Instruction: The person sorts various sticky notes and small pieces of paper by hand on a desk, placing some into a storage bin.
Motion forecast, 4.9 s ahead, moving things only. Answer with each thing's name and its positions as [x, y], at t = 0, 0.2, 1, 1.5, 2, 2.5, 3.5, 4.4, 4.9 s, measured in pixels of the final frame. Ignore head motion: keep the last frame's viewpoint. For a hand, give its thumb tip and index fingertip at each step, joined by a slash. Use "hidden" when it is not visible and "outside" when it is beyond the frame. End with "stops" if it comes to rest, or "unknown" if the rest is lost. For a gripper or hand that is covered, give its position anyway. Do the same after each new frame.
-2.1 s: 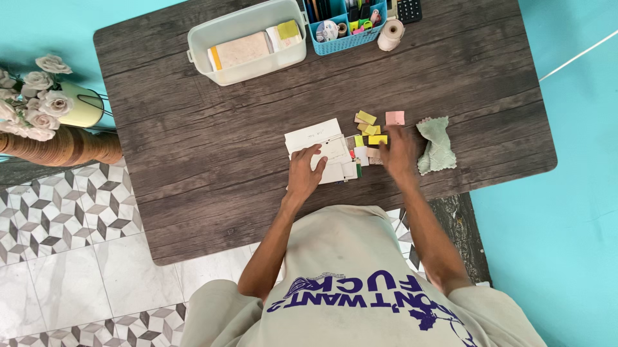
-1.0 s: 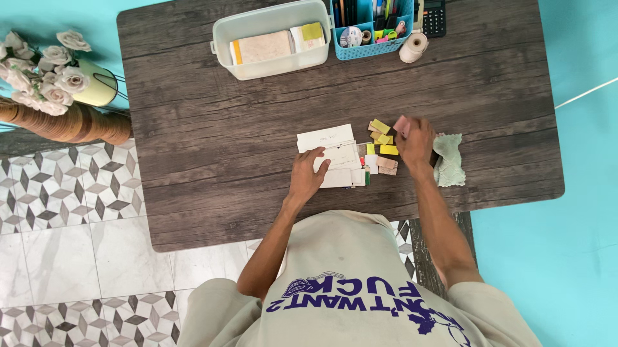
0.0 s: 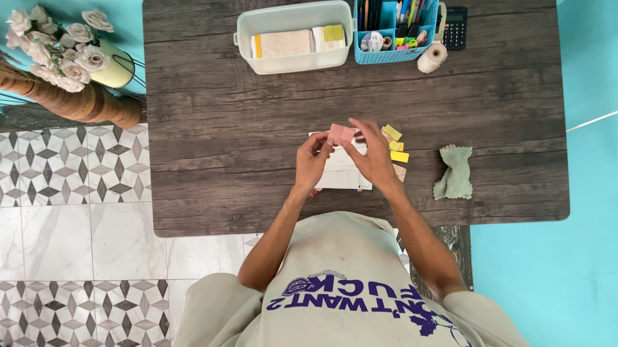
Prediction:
pink sticky note pad: [341, 135] [340, 139] [326, 64] [324, 48] [326, 49] [325, 48] [328, 40] stops
left hand: [330, 141]/[333, 136] [331, 146]/[332, 140] [312, 68]/[314, 64] [314, 49]/[313, 51] [315, 52]/[312, 52] [313, 52]/[311, 52] [323, 157]/[318, 142] [336, 171]/[333, 157] [335, 173]/[332, 159]
right hand: [344, 144]/[350, 120] [349, 146]/[353, 128] [358, 153]/[360, 143] [361, 157]/[362, 147] [361, 156]/[362, 147] [362, 157]/[363, 148] [353, 176]/[358, 160] [379, 187]/[386, 169] [384, 191]/[395, 169]

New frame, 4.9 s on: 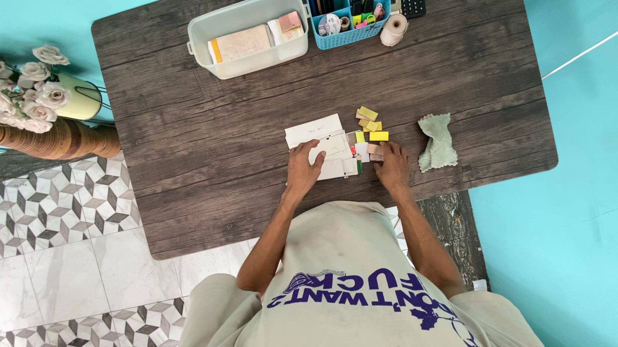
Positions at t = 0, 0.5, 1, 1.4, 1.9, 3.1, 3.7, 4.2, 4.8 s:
pink and yellow sticky note pad: [377, 158] [377, 158] [376, 158] [379, 156] [392, 135] [322, 128] [322, 129] [301, 67] [294, 40]
left hand: [323, 155]/[318, 142] [322, 154]/[317, 142] [321, 155]/[315, 143] [318, 155]/[312, 144] [317, 155]/[312, 144] [317, 137]/[321, 123] [317, 138]/[319, 132] [291, 77]/[293, 71] [288, 48]/[284, 48]
right hand: [376, 167]/[382, 143] [379, 165]/[384, 146] [380, 155]/[384, 139] [382, 151]/[388, 137] [401, 132]/[403, 121] [341, 126]/[337, 120] [338, 131]/[338, 126] [344, 150]/[343, 146] [351, 152]/[350, 148]

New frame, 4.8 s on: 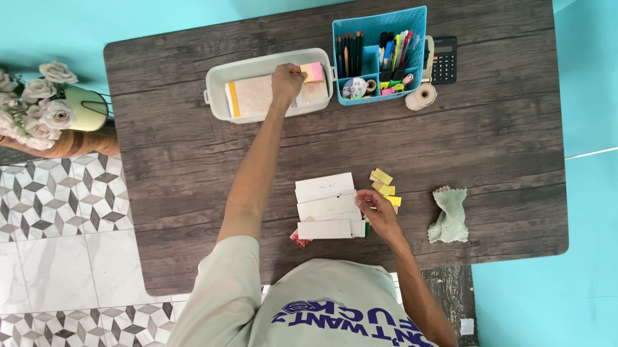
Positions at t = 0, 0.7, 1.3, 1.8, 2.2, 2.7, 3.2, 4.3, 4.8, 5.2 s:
beige card with red print: [300, 238] [300, 238] [300, 238] [300, 238] [300, 238] [300, 238] [300, 238] [300, 238] [293, 233] [282, 221]
white paper strip: [323, 229] [323, 229] [323, 229] [323, 229] [323, 229] [323, 229] [323, 229] [322, 215] stops
left hand: [305, 74]/[301, 72] [317, 84]/[301, 76] [320, 85]/[299, 83] [301, 96]/[294, 85] [307, 163]/[300, 152] [308, 197]/[302, 187] [311, 219]/[294, 194] [302, 222]/[292, 195] [294, 220]/[289, 196] [270, 204]/[269, 188]
right hand: [358, 202]/[357, 194] [359, 198]/[358, 191] [358, 200]/[357, 192] [354, 198]/[358, 186] [350, 206]/[355, 191] [351, 216]/[355, 201] [354, 215]/[359, 200] [379, 204]/[389, 184] [377, 204]/[386, 185] [374, 204]/[384, 185]

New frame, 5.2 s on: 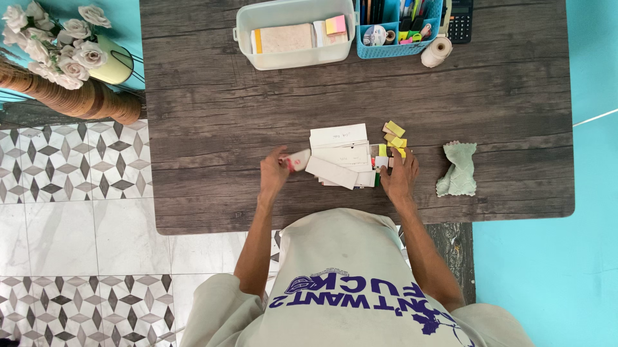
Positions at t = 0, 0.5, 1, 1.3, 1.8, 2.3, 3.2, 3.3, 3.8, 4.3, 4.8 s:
beige card with red print: [299, 161] [327, 122] [350, 128] [350, 140] [353, 143] [357, 139] [356, 139] [358, 139] [352, 123] [351, 134] [350, 119]
pale green cloth: [459, 169] [459, 169] [459, 169] [459, 169] [459, 169] [461, 159] [392, 109] [373, 109] [351, 135] [364, 129] [352, 135]
white paper strip: [331, 173] [345, 181] stops
left hand: [284, 164]/[284, 148] [313, 137]/[311, 118] [345, 140]/[348, 131] [323, 119]/[357, 128] [339, 130]/[355, 127] [328, 124]/[355, 123] [328, 121]/[358, 119] [328, 121]/[359, 119] [316, 117]/[349, 110] [320, 118]/[351, 113] [311, 118]/[352, 111]
right hand: [383, 168]/[394, 149] [357, 156]/[364, 136] [361, 146]/[362, 135] [372, 133]/[366, 126] [375, 133]/[375, 121] [440, 155]/[464, 142] [393, 119]/[390, 102] [374, 121]/[365, 106] [346, 148]/[339, 127] [368, 140]/[361, 124] [348, 150]/[338, 129]

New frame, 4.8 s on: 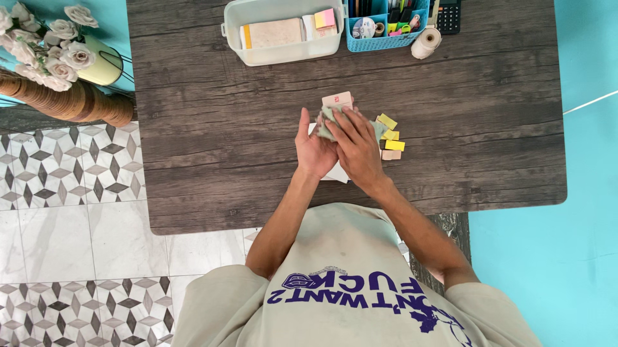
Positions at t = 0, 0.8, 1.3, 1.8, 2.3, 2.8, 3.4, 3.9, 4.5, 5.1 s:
beige card with red print: [338, 107] [350, 132] [338, 112] [332, 126] [344, 133] [345, 114] [345, 140] [341, 116] [344, 138] [339, 122]
pale green cloth: [342, 125] [360, 109] [346, 144] [377, 132] [355, 109] [350, 129] [352, 121] [343, 138] [355, 119] [351, 151]
left hand: [302, 110]/[343, 103] [326, 116]/[355, 111] [321, 109]/[343, 99] [325, 110]/[348, 102] [324, 110]/[353, 105] [311, 105]/[354, 98] [320, 108]/[357, 110] [307, 104]/[351, 96] [327, 115]/[350, 106] [323, 108]/[347, 96]
right hand: [340, 141]/[329, 120] [364, 126]/[353, 103] [348, 159]/[337, 145] [389, 136]/[381, 119] [360, 124]/[348, 104] [342, 152]/[333, 130] [362, 136]/[349, 116] [338, 156]/[327, 134] [352, 135]/[340, 113] [346, 164]/[335, 153]

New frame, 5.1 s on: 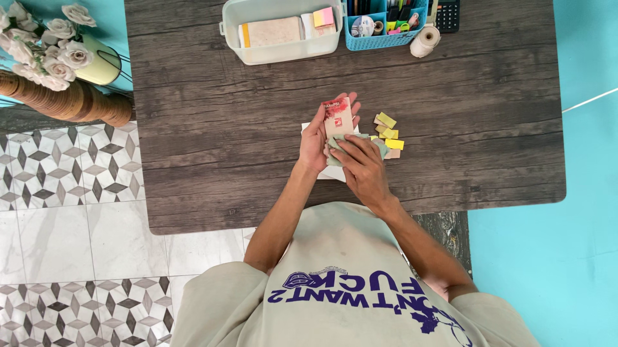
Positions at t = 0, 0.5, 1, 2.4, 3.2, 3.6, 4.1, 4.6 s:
beige card with red print: [338, 120] [335, 125] [341, 138] [336, 128] [317, 52] [315, 64] [315, 73] [315, 73]
pale green cloth: [350, 148] [384, 141] [431, 154] [427, 172] stops
left hand: [321, 105]/[346, 93] [317, 109]/[343, 99] [324, 121]/[350, 115] [324, 123]/[333, 117] [300, 56]/[299, 49] [303, 61]/[299, 59] [305, 74]/[301, 70] [313, 68]/[299, 63]
right hand: [345, 162]/[333, 151] [392, 154]/[384, 137] [422, 161]/[427, 141] [354, 140]/[354, 132] [359, 138]/[360, 128] [359, 149]/[361, 140] stops

